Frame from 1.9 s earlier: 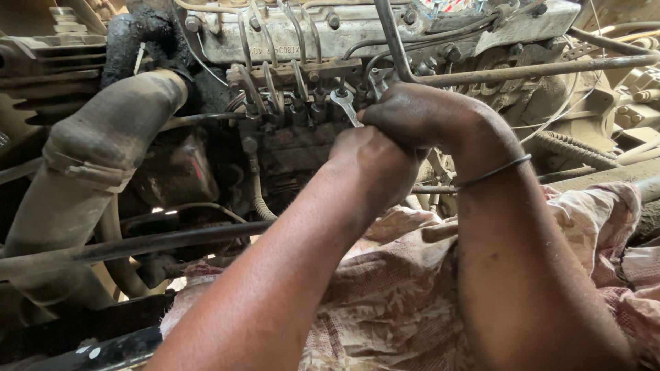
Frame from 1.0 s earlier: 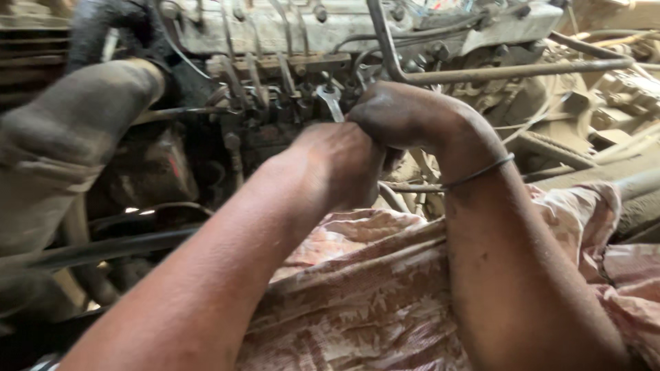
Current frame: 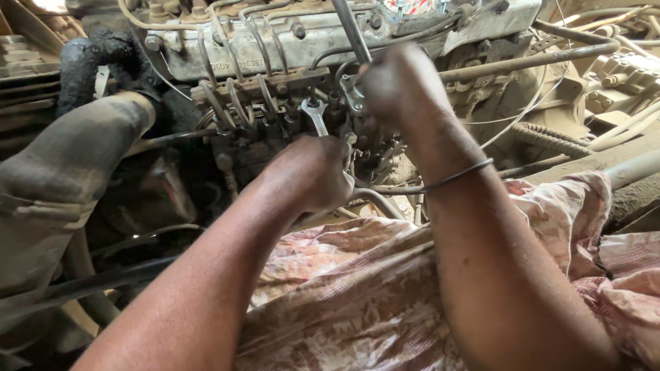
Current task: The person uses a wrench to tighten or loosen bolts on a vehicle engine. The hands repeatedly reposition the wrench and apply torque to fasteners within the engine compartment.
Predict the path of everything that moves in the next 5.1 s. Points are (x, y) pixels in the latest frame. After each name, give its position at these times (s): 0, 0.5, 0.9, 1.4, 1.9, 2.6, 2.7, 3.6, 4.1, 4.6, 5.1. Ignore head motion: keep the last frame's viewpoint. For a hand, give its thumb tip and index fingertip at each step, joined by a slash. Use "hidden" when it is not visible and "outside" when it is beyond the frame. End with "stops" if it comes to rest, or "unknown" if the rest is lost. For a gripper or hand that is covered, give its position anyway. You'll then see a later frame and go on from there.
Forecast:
silver open-ended wrench: (323, 132) (354, 127) (360, 130) (365, 128) (337, 141) (361, 115) (372, 124) (380, 112) (383, 104) stops
left hand: (332, 183)/(337, 175) (369, 176)/(378, 147) (391, 170)/(384, 161) (397, 166)/(386, 156) (362, 196)/(352, 159) (383, 167)/(384, 146) (405, 186)/(406, 137) (346, 159)/(333, 161) (348, 161)/(332, 164) (343, 164)/(335, 172) (347, 169)/(340, 168)
right hand: (362, 72)/(366, 94) (360, 64)/(366, 73) (374, 42)/(368, 54) (369, 39)/(362, 54) (362, 32)/(357, 50) (359, 124)/(361, 120) (381, 130)/(378, 121) (371, 121)/(379, 108) (384, 105)/(381, 93) (383, 99)/(376, 89) (387, 104)/(378, 91)

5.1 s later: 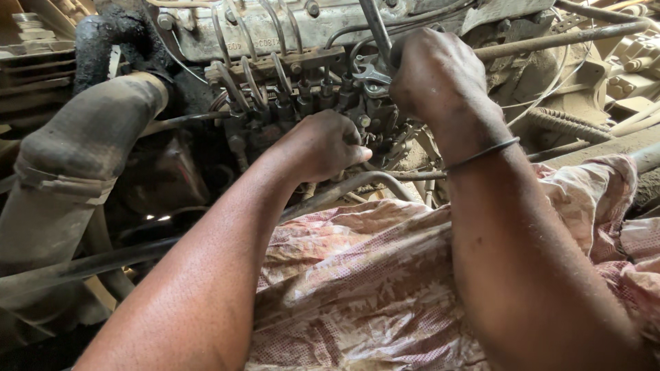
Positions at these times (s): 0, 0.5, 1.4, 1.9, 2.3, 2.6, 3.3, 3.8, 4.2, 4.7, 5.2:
silver open-ended wrench: (402, 85) (400, 87) (402, 69) (404, 57) (397, 57) (398, 59) (338, 94) (304, 99) (386, 24) (392, 55) (393, 49)
left hand: (362, 154)/(355, 153) (368, 159)/(355, 158) (371, 163)/(359, 158) (369, 163)/(356, 158) (369, 164)/(356, 159) (371, 165)/(356, 157) (340, 128)/(335, 135) (355, 175)/(342, 145) (354, 181)/(336, 177) stops
right hand: (405, 86)/(396, 73) (404, 84)/(401, 70) (401, 46)/(400, 38) (440, 23)/(439, 13) (430, 30)/(424, 12) (426, 6)/(416, 21) (341, 105)/(350, 97) (282, 125)/(288, 104) (367, 38)/(369, 36) (409, 37)/(405, 43) (427, 26)/(404, 26)

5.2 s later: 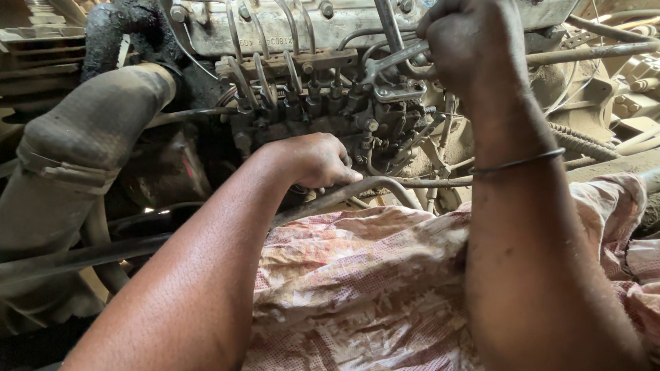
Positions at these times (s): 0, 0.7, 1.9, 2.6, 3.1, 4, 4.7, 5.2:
silver open-ended wrench: (405, 54) (402, 61) (399, 47) (406, 74) (404, 64) (374, 103) (375, 124) (385, 119)
left hand: (356, 182)/(342, 175) (356, 181)/(341, 175) (360, 178)/(342, 174) (367, 161)/(353, 151) (366, 153)/(354, 141) (362, 99)/(373, 119) (380, 141)/(382, 146) (391, 124)/(388, 126)
right hand: (440, 33)/(418, 31) (432, 39)/(429, 39) (431, 21)/(431, 15) (424, 52)/(425, 58) (425, 36)/(417, 50) (379, 96)/(373, 108) (395, 44)/(393, 53) (382, 33)/(386, 48)

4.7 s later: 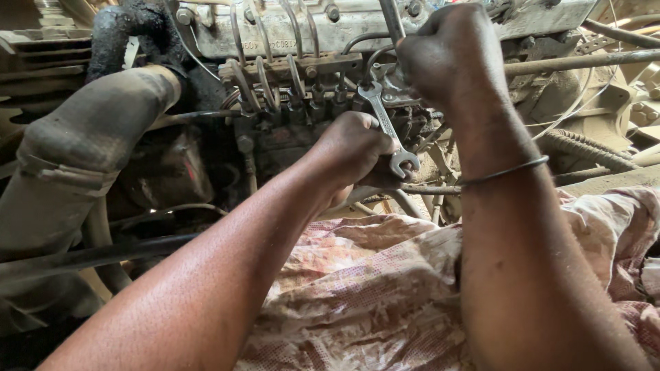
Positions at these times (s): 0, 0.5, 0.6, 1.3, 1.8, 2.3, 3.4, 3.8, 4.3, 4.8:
silver open-ended wrench: (387, 126) (397, 120) (398, 121) (397, 113) (389, 112) (333, 109) (387, 120) (383, 124) (388, 121) (395, 121)
left hand: (392, 143)/(393, 148) (403, 126)/(400, 127) (404, 122)/(394, 121) (412, 154)/(414, 142) (436, 141)/(430, 137) (308, 143)/(310, 142) (408, 153)/(398, 167) (404, 159)/(394, 169) (419, 152)/(398, 155) (419, 157)/(402, 150)
right hand: (410, 44)/(408, 52) (397, 32)/(400, 48) (396, 41)/(402, 50) (378, 81)/(390, 91) (367, 78)/(387, 94) (375, 56)/(378, 71) (395, 59)/(402, 70) (371, 82)/(383, 99) (374, 62)/(374, 71) (402, 22)/(391, 31)

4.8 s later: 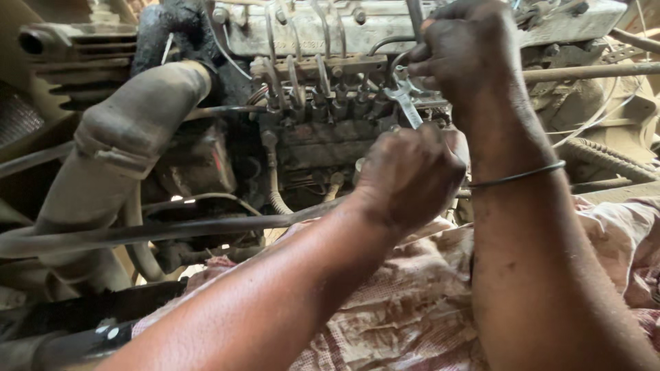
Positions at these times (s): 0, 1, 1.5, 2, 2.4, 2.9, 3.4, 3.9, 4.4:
silver open-ended wrench: (416, 123) (403, 115) (399, 122) (414, 111) (421, 108) (422, 113) (414, 121) (405, 99) (427, 100)
left hand: (438, 160)/(421, 152) (421, 146)/(406, 156) (413, 154)/(405, 167) (440, 138)/(425, 143) (436, 139)/(428, 154) (444, 146)/(427, 162) (426, 140)/(433, 128) (420, 122)/(432, 123) (403, 102)/(418, 93)
right hand: (428, 26)/(416, 34) (407, 22)/(407, 39) (401, 26)/(400, 43) (402, 23)/(401, 37) (413, 12)/(408, 31) stops

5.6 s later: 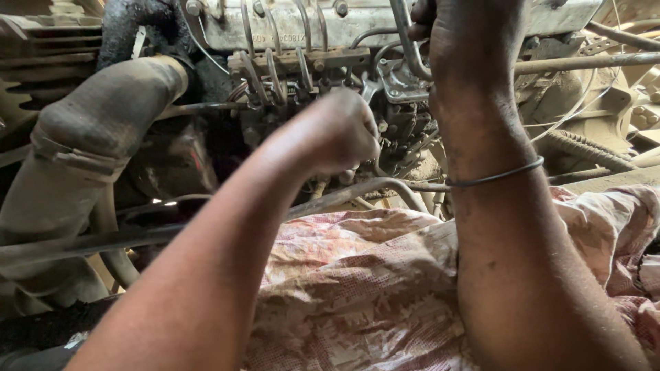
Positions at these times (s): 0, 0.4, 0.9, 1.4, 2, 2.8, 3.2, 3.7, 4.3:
silver open-ended wrench: (364, 103) (371, 91) (395, 112) (418, 134) (400, 118) (375, 110) (342, 109) (345, 109) (347, 104)
left hand: (362, 144)/(361, 157) (373, 142)/(378, 141) (421, 148)/(415, 140) (432, 166)/(427, 171) (420, 140)/(413, 147) (367, 154)/(372, 156) (316, 151)/(322, 148) (337, 137)/(343, 136) (343, 131)/(338, 136)
right hand: outside outside outside outside outside outside outside/(413, 4) outside/(408, 13) outside/(406, 12)

